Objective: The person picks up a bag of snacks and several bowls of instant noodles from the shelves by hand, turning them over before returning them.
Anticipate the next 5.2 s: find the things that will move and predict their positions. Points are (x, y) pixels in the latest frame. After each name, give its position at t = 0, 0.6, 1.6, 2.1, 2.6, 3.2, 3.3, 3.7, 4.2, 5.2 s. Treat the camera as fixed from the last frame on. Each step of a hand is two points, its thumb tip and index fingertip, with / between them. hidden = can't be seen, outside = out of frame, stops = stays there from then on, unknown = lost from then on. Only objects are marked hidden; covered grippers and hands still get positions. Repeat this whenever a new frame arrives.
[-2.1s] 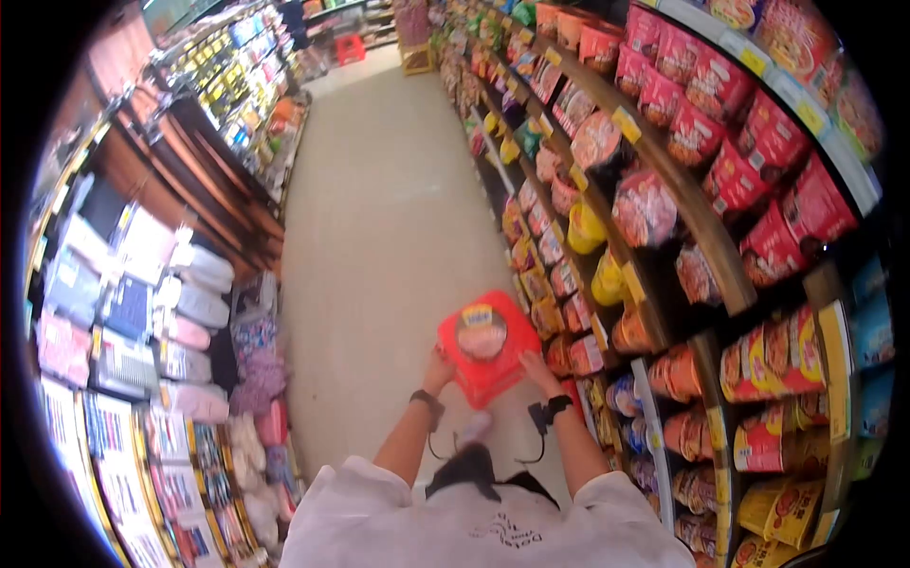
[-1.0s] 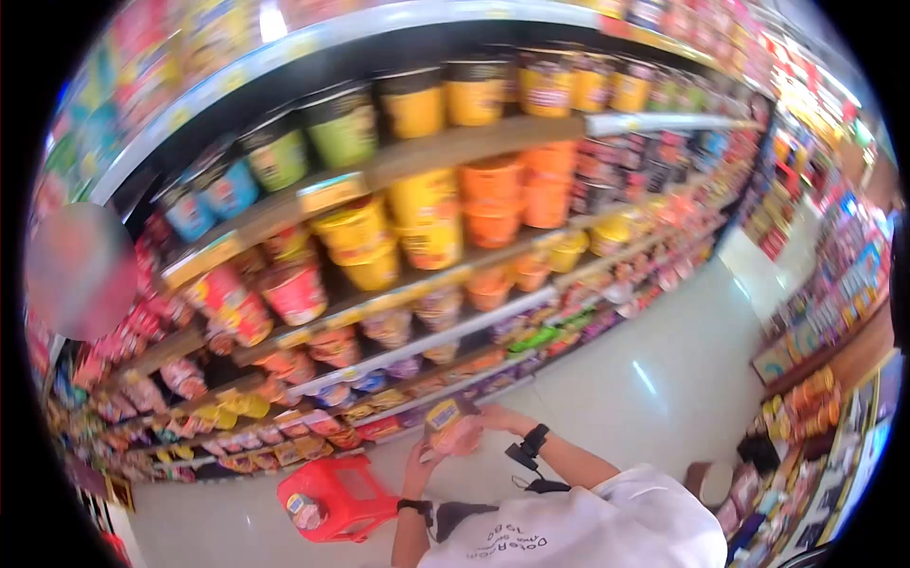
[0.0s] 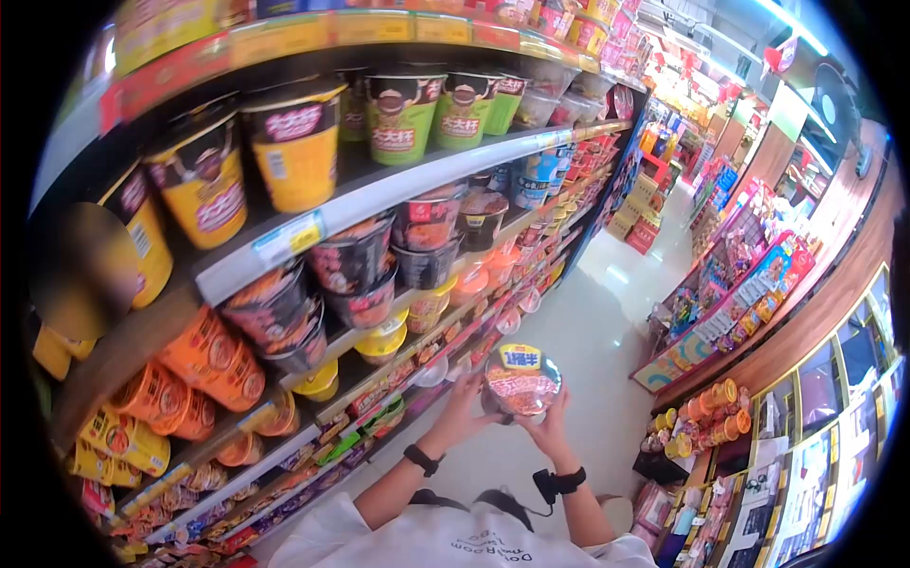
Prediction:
dark noodle bowl with yellow-label lid: (520, 381) (553, 215) (517, 194) stops
dark noodle bowl with yellow-label lid: outside outside outside outside outside outside outside outside outside (243, 550)
left hand: (500, 416)/(483, 368) (556, 244)/(532, 216) (476, 337)/(466, 318) (416, 560)/(392, 556) outside unknown
right hand: (513, 417)/(559, 375) (562, 241)/(577, 213) (495, 294)/(492, 290) (384, 456)/(380, 457) outside unknown

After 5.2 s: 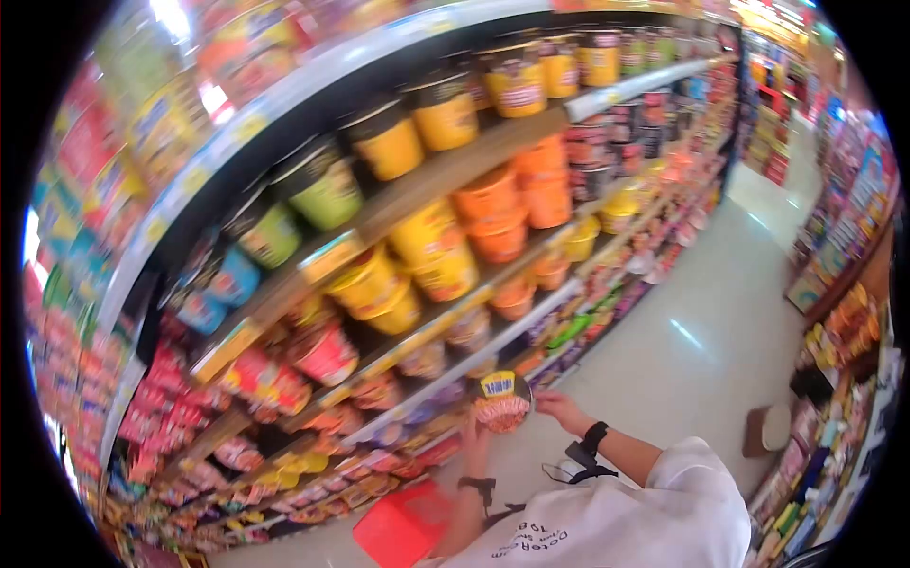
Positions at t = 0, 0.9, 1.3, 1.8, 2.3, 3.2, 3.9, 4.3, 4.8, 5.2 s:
dark noodle bowl with yellow-label lid: (500, 402) (726, 151) (706, 93) (694, 100) (675, 97) (666, 121) (666, 121) (666, 121) hidden hidden
left hand: (490, 431)/(474, 407) (720, 174)/(714, 139) (715, 115)/(703, 89) (707, 120)/(692, 95) (694, 117)/(674, 96) (711, 133)/(710, 123) (773, 155)/(776, 148) (764, 130)/(765, 124) (752, 100)/(747, 91) (739, 76)/(726, 69)
right hand: (538, 410)/(533, 394) (725, 171)/(745, 158) (715, 109)/(722, 93) (707, 112)/(708, 92) (684, 94)/(681, 84) (724, 106)/(717, 101) (806, 180)/(804, 179) (810, 161)/(808, 159) (802, 147)/(801, 147) (758, 82)/(754, 82)

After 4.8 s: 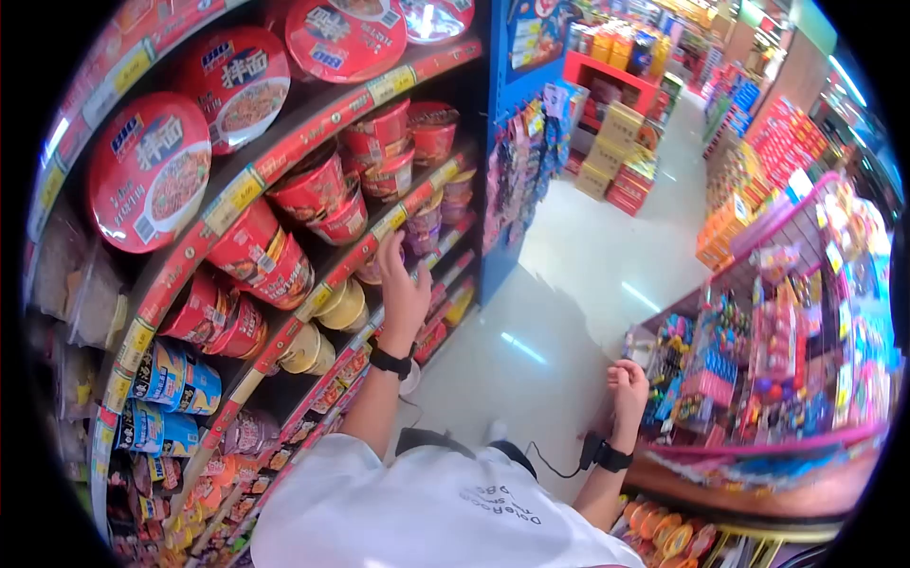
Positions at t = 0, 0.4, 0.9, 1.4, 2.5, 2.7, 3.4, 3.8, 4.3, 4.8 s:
red instant noodle bowl: (377, 135) (384, 128) (436, 109) (656, 116) (659, 102) (650, 101) (645, 96) (640, 96) (648, 89) hidden
left hand: (420, 263)/(398, 235) (407, 149)/(352, 142) (449, 150)/(403, 131) (639, 137)/(634, 117) (644, 101)/(646, 102) (639, 98)/(638, 101) (638, 94)/(636, 96) (631, 94)/(631, 98) (646, 94)/(645, 96) (656, 147)/(655, 150)
right hand: (617, 365)/(613, 362) (491, 154)/(482, 148) (485, 109)/(472, 91) (678, 133)/(673, 125) (670, 110)/(666, 114) (661, 111)/(657, 115) (652, 102)/(649, 107) (651, 101)/(647, 105) (660, 111)/(657, 114) (644, 148)/(643, 154)

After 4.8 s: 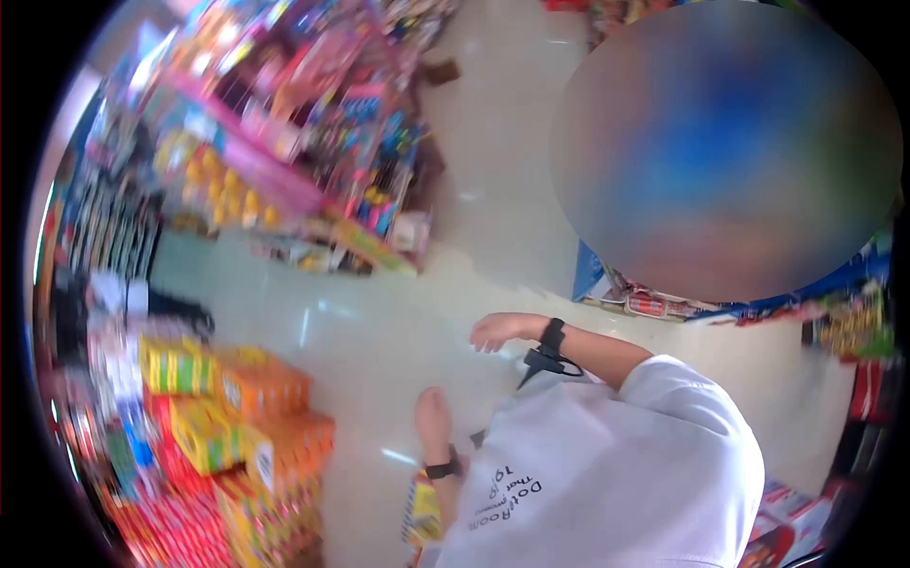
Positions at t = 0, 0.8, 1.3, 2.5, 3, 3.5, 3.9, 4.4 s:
red instant noodle bowl: (685, 32) (685, 32) (685, 32) (670, 7) (647, 10) (584, 76) (468, 191) (402, 351)
left hand: (440, 395)/(440, 392) (439, 163)/(441, 167) (499, 93)/(502, 95) (646, 11)/(668, 4) (636, 5)/(653, 9) (591, 58)/(616, 70) (507, 166)/(526, 199) (440, 335)/(453, 377)
right hand: (475, 336)/(473, 343) (523, 136)/(514, 145) (589, 59)/(585, 61) outside/(664, 9) (625, 2)/(643, 20) (548, 70)/(568, 99) (433, 165)/(423, 211) (381, 313)/(366, 353)

